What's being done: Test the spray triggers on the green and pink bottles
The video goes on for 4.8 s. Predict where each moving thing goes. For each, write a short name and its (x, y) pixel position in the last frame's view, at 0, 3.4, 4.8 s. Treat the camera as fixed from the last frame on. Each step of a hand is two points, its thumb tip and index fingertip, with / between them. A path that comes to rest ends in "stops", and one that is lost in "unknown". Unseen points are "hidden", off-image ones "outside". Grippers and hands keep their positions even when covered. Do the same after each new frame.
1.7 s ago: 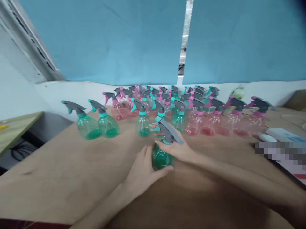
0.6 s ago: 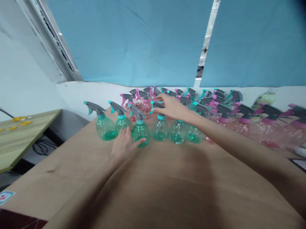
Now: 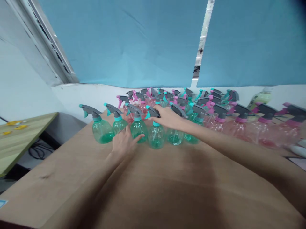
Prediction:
green spray bottle: (139, 128) (169, 122) (169, 122)
green spray bottle: (156, 134) hidden (240, 160)
left hand: (143, 134)/(131, 125) (212, 167)/(206, 151) (211, 168)/(205, 152)

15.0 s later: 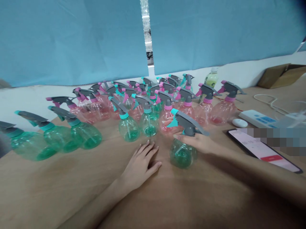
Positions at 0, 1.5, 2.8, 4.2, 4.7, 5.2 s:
green spray bottle: (184, 149) (106, 148) (106, 128) stops
green spray bottle: (128, 126) (114, 136) (125, 146) (191, 156) (184, 151) (182, 149)
left hand: (160, 164)/(159, 148) (104, 156)/(94, 141) (120, 156)/(111, 141) (180, 173)/(175, 146) (166, 167)/(164, 146) (166, 166)/(164, 148)
right hand: (176, 136)/(170, 122) (95, 145)/(100, 127) (115, 138)/(119, 119) (185, 145)/(173, 128) (180, 138)/(183, 136) (180, 138)/(172, 127)

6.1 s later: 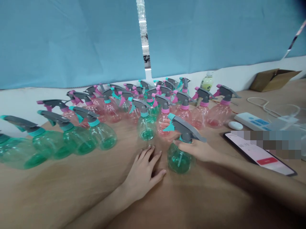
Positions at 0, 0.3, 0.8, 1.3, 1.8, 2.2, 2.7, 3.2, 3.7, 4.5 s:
right hand: (177, 143)/(166, 126) (178, 143)/(166, 125) (178, 143)/(167, 126) (178, 143)/(169, 132) (179, 143)/(171, 134) (178, 144)/(166, 123) (176, 142)/(166, 127) (177, 142)/(167, 129) (178, 143)/(167, 129) (178, 144)/(166, 124)

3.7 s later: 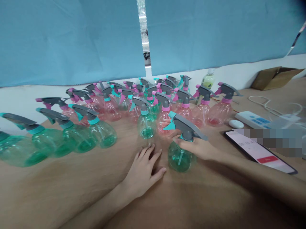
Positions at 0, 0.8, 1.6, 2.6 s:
right hand: (178, 141)/(167, 127) (178, 143)/(166, 122) (178, 140)/(170, 135) (175, 142)/(164, 131)

